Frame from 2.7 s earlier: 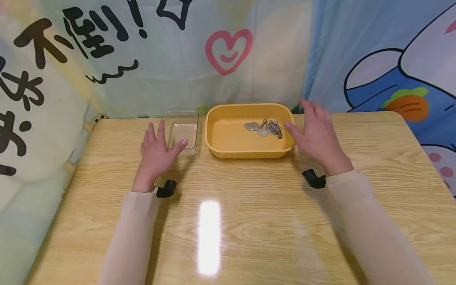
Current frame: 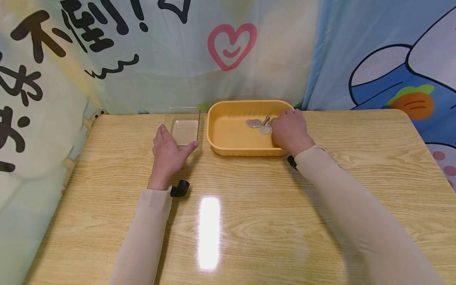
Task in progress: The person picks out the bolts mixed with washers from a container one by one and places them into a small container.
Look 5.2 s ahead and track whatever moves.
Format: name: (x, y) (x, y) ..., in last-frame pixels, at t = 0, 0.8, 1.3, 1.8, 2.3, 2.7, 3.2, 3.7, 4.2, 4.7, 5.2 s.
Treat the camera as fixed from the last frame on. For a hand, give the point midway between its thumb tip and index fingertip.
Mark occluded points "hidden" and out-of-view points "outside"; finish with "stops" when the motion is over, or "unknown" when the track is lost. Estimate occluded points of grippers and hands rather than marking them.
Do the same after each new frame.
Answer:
small silver bolt: hidden hidden hidden hidden hidden hidden (257, 127) (240, 122) (231, 122) (218, 124) (209, 125)
right hand: (291, 129) (288, 129) (288, 130) (288, 125) (282, 124) (276, 125) (266, 125) (256, 126) (247, 126) (236, 127) (227, 128)

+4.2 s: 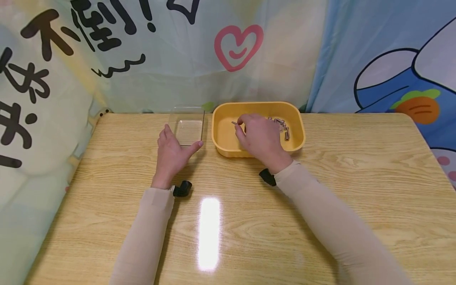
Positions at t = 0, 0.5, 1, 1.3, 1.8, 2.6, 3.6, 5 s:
small silver bolt: (235, 123) (223, 125) (213, 126) (208, 127) (203, 128) (201, 131) (185, 144) hidden
right hand: (251, 127) (241, 128) (232, 129) (227, 129) (222, 130) (218, 134) (218, 133) (239, 122)

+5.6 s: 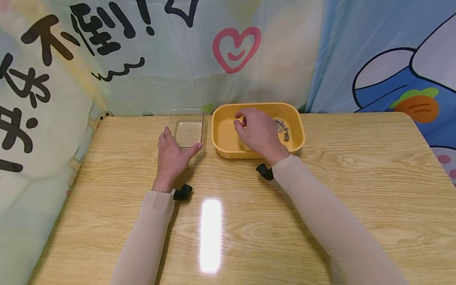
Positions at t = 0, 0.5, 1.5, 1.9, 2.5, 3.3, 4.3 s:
right hand: (250, 122) (262, 120) (277, 121) (277, 123) (279, 127) (279, 129) (279, 133)

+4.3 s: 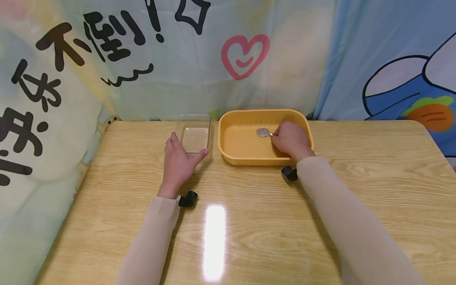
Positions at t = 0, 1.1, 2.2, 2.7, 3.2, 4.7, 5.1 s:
silver socket-head bolt: (272, 135) (267, 128) (254, 127) (245, 128) (235, 131) (208, 136) (205, 137)
right hand: (286, 140) (282, 132) (268, 133) (260, 133) (250, 136) (226, 140) (223, 141)

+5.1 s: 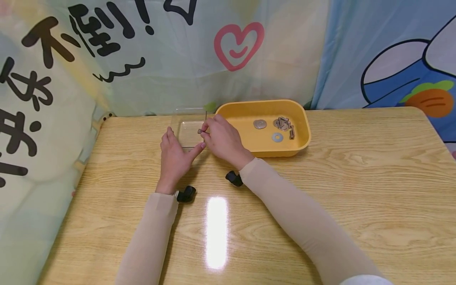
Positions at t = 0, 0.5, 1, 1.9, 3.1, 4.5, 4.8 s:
silver socket-head bolt: (201, 131) (200, 132) (197, 132) (187, 143) hidden hidden hidden
right hand: (219, 135) (218, 136) (216, 135) (216, 136) (220, 133) (240, 128) (247, 125)

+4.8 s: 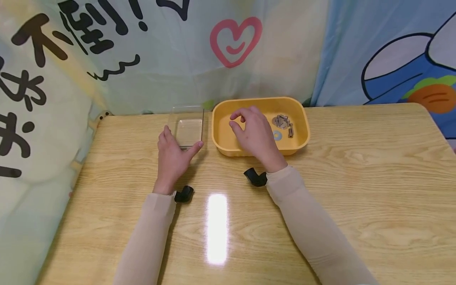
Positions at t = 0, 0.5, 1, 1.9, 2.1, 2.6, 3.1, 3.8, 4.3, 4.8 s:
right hand: (245, 123) (257, 119) (270, 117) (283, 120) (284, 122) (286, 127) (288, 127) (287, 128) (286, 131) (285, 126)

